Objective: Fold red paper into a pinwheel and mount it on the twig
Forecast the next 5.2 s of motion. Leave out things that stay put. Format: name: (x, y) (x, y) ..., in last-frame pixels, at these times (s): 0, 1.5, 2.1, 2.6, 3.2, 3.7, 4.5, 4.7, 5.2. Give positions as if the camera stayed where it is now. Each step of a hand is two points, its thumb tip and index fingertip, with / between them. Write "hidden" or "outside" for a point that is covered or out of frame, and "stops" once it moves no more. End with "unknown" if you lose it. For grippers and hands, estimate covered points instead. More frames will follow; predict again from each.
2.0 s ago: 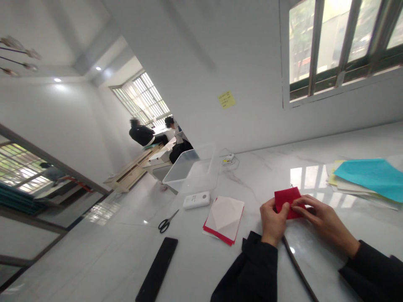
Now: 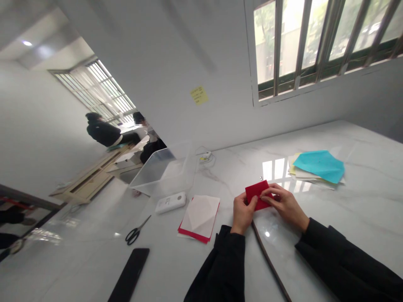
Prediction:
red paper pinwheel: (258, 195) (263, 199) (264, 199) (264, 200) (264, 200) (266, 199) (263, 200) (262, 206) (262, 205)
brown twig: (265, 253) (262, 252) (262, 252) (262, 253) (262, 252) (261, 251) (243, 247) stops
left hand: (260, 195)/(260, 193) (263, 197)/(264, 197) (263, 198)/(264, 196) (263, 198)/(264, 197) (261, 200)/(262, 196) (251, 193)/(252, 189) (244, 190)/(241, 186) (245, 192)/(244, 188) (249, 195)/(247, 188)
right hand: (262, 196)/(261, 198) (264, 198)/(267, 176) (263, 198)/(263, 190) (263, 199)/(264, 196) (263, 199)/(263, 194) (264, 197)/(261, 194) (264, 201)/(262, 200) stops

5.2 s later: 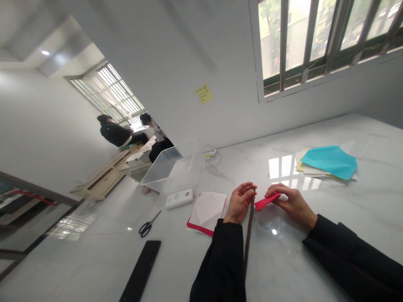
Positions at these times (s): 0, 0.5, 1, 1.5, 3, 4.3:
red paper pinwheel: (268, 200) (272, 197) (268, 200) (271, 199) (272, 197) (280, 183)
brown twig: (248, 239) (248, 241) (255, 246) (251, 243) (261, 247) (275, 246)
left hand: (255, 191)/(252, 184) (256, 191)/(256, 190) (261, 195)/(260, 190) (266, 201)/(265, 194) (268, 203)/(265, 195) (279, 220)/(277, 206)
right hand: (269, 198)/(268, 198) (271, 197)/(270, 198) (270, 198)/(269, 198) (270, 197)/(269, 198) (270, 196)/(268, 190) (281, 182)/(278, 178)

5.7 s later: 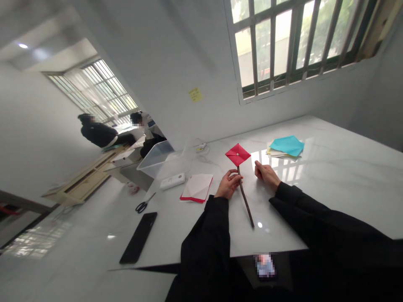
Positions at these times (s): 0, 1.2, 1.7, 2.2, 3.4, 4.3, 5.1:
red paper pinwheel: (238, 154) (236, 154) (237, 153) (239, 153) (252, 159) (252, 159) (249, 158)
left hand: (241, 175)/(237, 172) (242, 174)/(241, 169) (243, 173)/(241, 168) (244, 174)/(242, 168) (248, 184)/(248, 176) (250, 185)/(249, 177) (248, 181)/(245, 175)

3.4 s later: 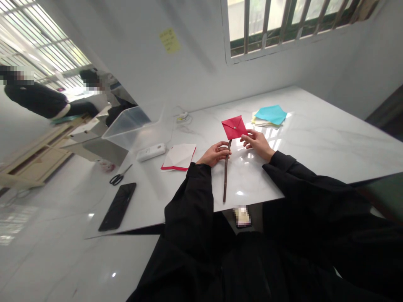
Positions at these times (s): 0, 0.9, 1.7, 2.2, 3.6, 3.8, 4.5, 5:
right hand: (241, 136)/(242, 135) (246, 130)/(246, 130) (246, 130)/(246, 127) (242, 135)/(243, 132) (244, 130)/(242, 132) (245, 129)/(243, 130) (246, 129)/(247, 128) (252, 121)/(250, 131)

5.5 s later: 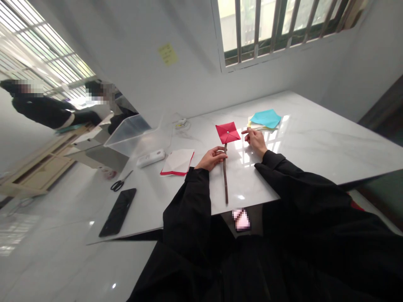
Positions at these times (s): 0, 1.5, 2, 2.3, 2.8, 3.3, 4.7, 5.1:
red paper pinwheel: (228, 132) (219, 130) (218, 130) (224, 132) (230, 135) (224, 133) (229, 133) (230, 134)
right hand: (247, 125)/(242, 133) (237, 133)/(234, 130) (236, 134)/(231, 138) (241, 132)/(240, 129) (242, 130)/(242, 131) (245, 126)/(247, 141) (235, 138)/(238, 133) (240, 134)/(242, 132)

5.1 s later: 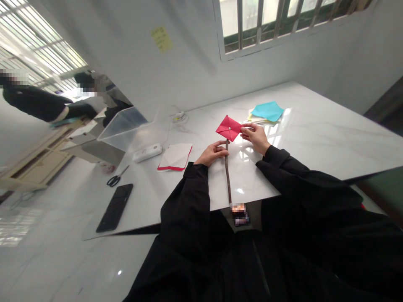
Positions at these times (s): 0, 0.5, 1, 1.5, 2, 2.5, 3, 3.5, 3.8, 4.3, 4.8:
red paper pinwheel: (229, 128) (226, 127) (220, 127) (223, 128) (223, 127) (222, 127) (221, 127) (222, 128) (223, 128) (221, 126) (218, 126)
right hand: (240, 128)/(242, 126) (237, 128)/(238, 124) (238, 125)/(240, 133) (238, 126)/(237, 129) (239, 125)/(237, 133) (238, 125)/(235, 137) (243, 124)/(239, 127) (241, 135)/(237, 133) (244, 133)/(240, 136) (240, 130)/(237, 130) (236, 131)/(234, 135)

